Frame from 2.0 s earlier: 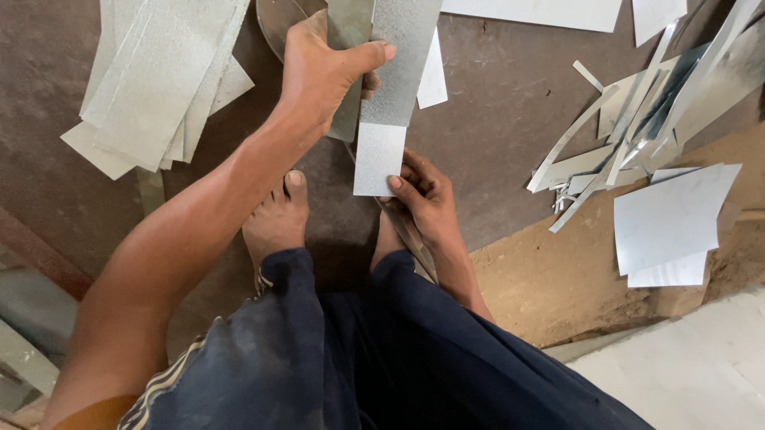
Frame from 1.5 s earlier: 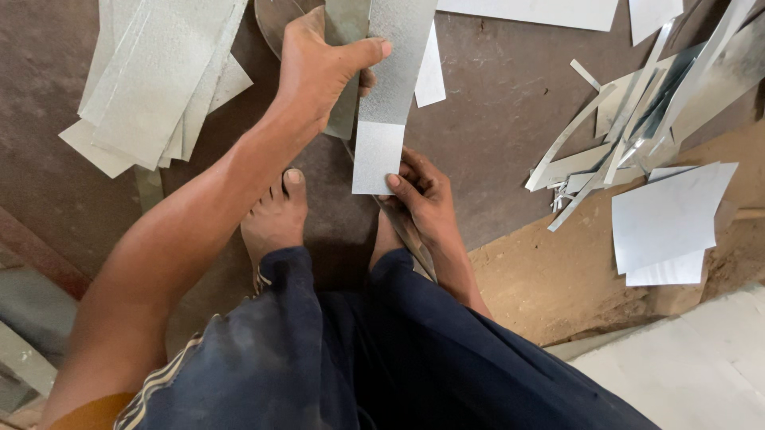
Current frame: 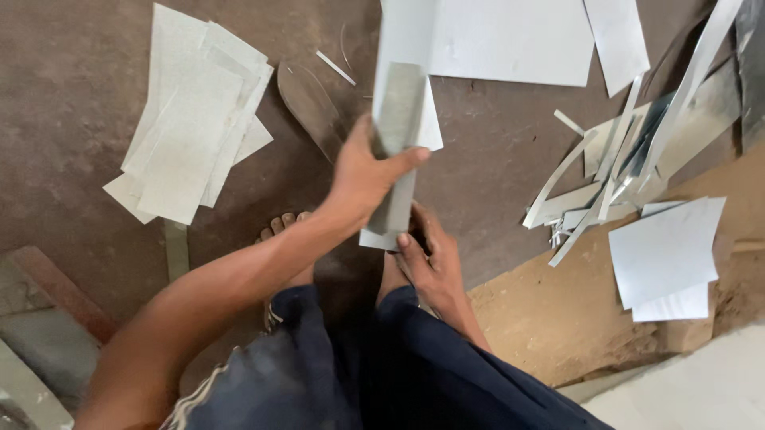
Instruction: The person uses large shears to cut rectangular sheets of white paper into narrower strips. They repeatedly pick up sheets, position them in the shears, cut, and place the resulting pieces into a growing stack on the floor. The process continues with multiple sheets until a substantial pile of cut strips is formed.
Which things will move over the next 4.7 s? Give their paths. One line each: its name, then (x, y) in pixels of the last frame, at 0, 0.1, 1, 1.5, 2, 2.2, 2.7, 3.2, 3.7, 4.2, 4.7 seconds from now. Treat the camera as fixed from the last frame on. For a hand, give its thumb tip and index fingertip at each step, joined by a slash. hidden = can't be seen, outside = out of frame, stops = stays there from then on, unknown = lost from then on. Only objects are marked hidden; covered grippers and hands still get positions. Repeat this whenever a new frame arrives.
grey-green template strip: (399, 137) (407, 136) (251, 99) (250, 108) (257, 111) (261, 111) (116, 108) (131, 37) (418, 123) (414, 135) (225, 51)
large rusty shears: (325, 131) (325, 131) (360, 188) (370, 190) (367, 195) (368, 197) (366, 176) (366, 176) (366, 176) (366, 176) (377, 207)
long silvery-white strip: (409, 48) (423, 42) (359, 15) (390, 46) (395, 49) (396, 49) (438, 35) (420, 8) (452, 45) (450, 54) (322, 21)
left hand: (417, 153)/(390, 116) (424, 147)/(394, 105) (243, 116)/(250, 59) (237, 116)/(256, 68) (242, 125)/(264, 76) (246, 119)/(262, 70) (126, 135)/(95, 106) (165, 52)/outside (433, 135)/(411, 86) (411, 155)/(399, 99) (221, 74)/(237, 15)
right hand: (400, 236)/(406, 199) (396, 246)/(415, 197) (434, 320)/(449, 292) (443, 335)/(441, 310) (434, 334)/(433, 322) (429, 329)/(434, 324) (404, 171)/(387, 159) (355, 76)/(351, 82) (404, 218)/(406, 208) (390, 230)/(413, 211) (442, 334)/(444, 318)

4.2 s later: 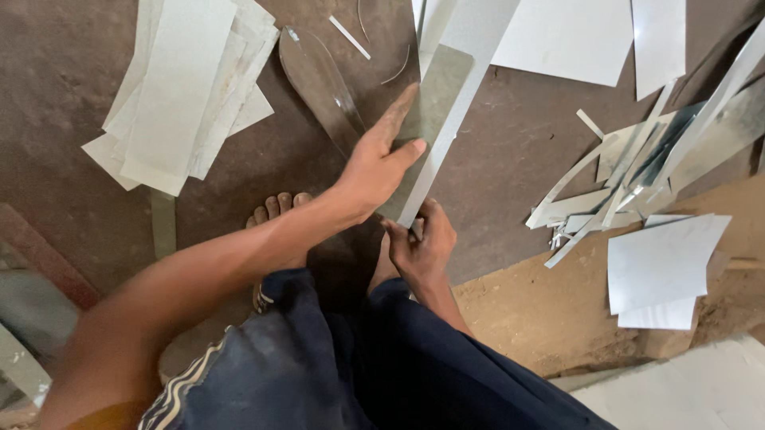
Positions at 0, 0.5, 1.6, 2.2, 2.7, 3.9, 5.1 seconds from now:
grey-green template strip: (427, 122) (226, 4) (263, 76) (93, 22) outside (412, 120) (259, 74)
large rusty shears: (347, 134) (377, 190) (384, 174) (418, 145) (418, 145) (418, 145) (372, 167)
long silvery-white strip: (475, 33) outside (422, 28) outside outside (463, 32) (366, 44)
left hand: (421, 143)/(414, 79) (219, 31)/outside (251, 92)/(274, 33) (108, 49)/outside (380, 34)/outside (406, 137)/(404, 84) (247, 95)/(273, 36)
right hand: (389, 218)/(415, 200) (429, 321)/(432, 305) (422, 306)/(423, 293) (381, 103)/(366, 93) (375, 56)/(370, 64) (381, 212)/(412, 179) (418, 314)/(419, 299)

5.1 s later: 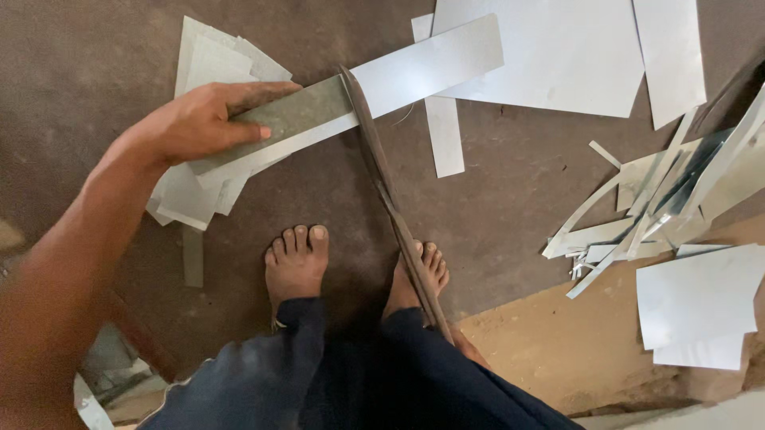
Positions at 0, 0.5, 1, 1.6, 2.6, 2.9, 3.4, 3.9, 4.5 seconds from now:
grey-green template strip: (280, 119) (281, 117) (273, 118) (110, 129) (361, 140) (352, 149) (396, 156) (419, 158) (215, 46)
long silvery-white strip: (377, 88) (379, 87) (428, 69) (415, 70) (439, 80) (442, 84) (422, 162) (443, 166) (242, 59)
left hand: (269, 138)/(293, 85) (269, 133)/(295, 85) (260, 132)/(274, 77) (143, 136)/(61, 88) (377, 196)/(350, 118) (374, 190)/(338, 118) (398, 171)/(384, 115) (411, 181)/(404, 123) (221, 43)/(204, 26)
right hand: (436, 342)/(436, 326) (435, 340)/(435, 325) (433, 335)/(440, 331) (473, 69)/(476, 22) (472, 117)/(485, 54) (468, 134)/(477, 124) (367, 272)/(406, 214) (372, 250)/(435, 202) (451, 331)/(454, 314)

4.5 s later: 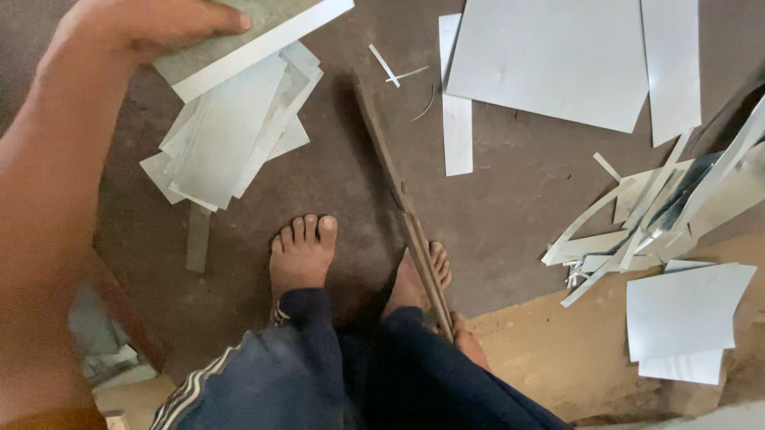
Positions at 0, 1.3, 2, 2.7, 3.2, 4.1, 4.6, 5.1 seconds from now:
grey-green template strip: (239, 30) (314, 109) (226, 107) (203, 82) (219, 58) (403, 136) (428, 134) (130, 36)
large rusty shears: (402, 197) (406, 196) (384, 187) stops
long silvery-white strip: (263, 45) (317, 131) (250, 111) hidden hidden hidden hidden hidden
wide rectangular silvery-white sheet: hidden hidden hidden outside outside (470, 104) (489, 118) (712, 71)
left hand: (247, 27)/(228, 10) (293, 122)/(323, 76) (202, 100)/(195, 70) (222, 120)/(183, 69) (238, 105)/(197, 52) (426, 144)/(408, 88) (437, 141)/(423, 85) (206, 76)/outside
right hand: (443, 335)/(447, 318) (437, 351)/(433, 330) (439, 316)/(448, 293) outside outside (473, 215)/(472, 198) (430, 236)/(443, 218) (581, 201)/(566, 149)

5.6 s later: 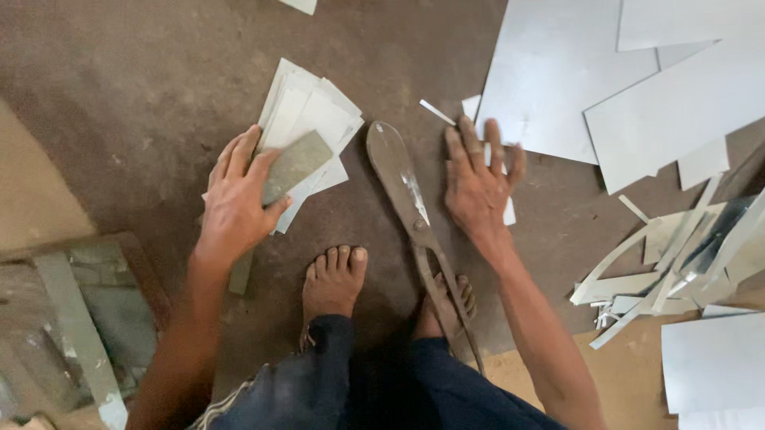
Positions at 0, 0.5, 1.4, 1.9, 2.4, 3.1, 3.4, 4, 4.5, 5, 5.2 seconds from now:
grey-green template strip: (281, 174) (170, 146) stops
stack of cut silvery-white strips: (305, 137) (305, 137) (269, 209) (287, 207) (288, 206) (288, 175) (319, 198) (394, 251) (425, 269) (429, 274) (429, 276)
left hand: (286, 198)/(272, 147) (281, 183)/(203, 117) (271, 225)/(254, 196) (252, 238)/(216, 216) (259, 228)/(234, 208) (259, 195)/(237, 164) (317, 219)/(331, 197) (370, 256)/(426, 225) (430, 301)/(420, 246) stops
right hand: (451, 155)/(448, 126) (367, 149)/(356, 117) (295, 209)/(280, 190) (341, 204)/(334, 180) (351, 213)/(339, 191) (365, 196)/(348, 171) (368, 218)/(367, 193) (477, 235)/(471, 207) (428, 290)/(456, 193) (435, 298)/(461, 200) (434, 294)/(460, 200)

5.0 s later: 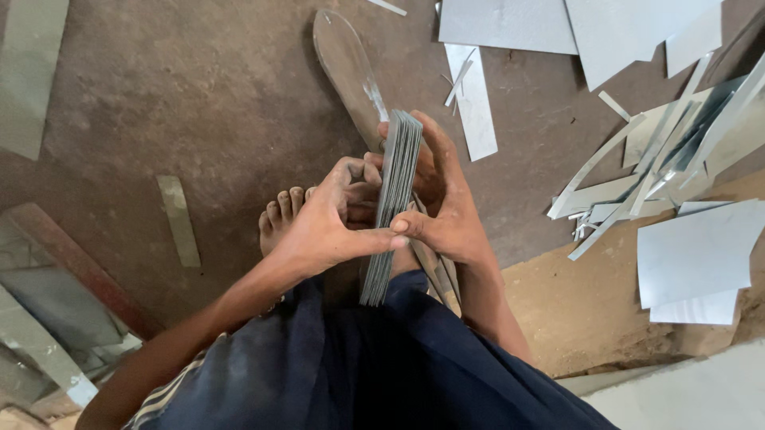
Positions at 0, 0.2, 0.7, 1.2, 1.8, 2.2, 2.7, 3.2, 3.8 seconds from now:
left hand: (399, 237)/(383, 178) (396, 235)/(383, 179) (390, 232)/(376, 178) (384, 229)/(371, 180) (386, 231)/(364, 179) (384, 229)/(364, 177) (379, 228)/(361, 178) (374, 223)/(360, 176) (380, 225)/(359, 175)
right hand: (397, 231)/(419, 114) (395, 227)/(418, 115) (387, 213)/(413, 112) (391, 212)/(414, 123) (386, 209)/(413, 135) (381, 209)/(408, 140) (382, 205)/(404, 141) (385, 198)/(404, 141) (395, 185)/(392, 153)

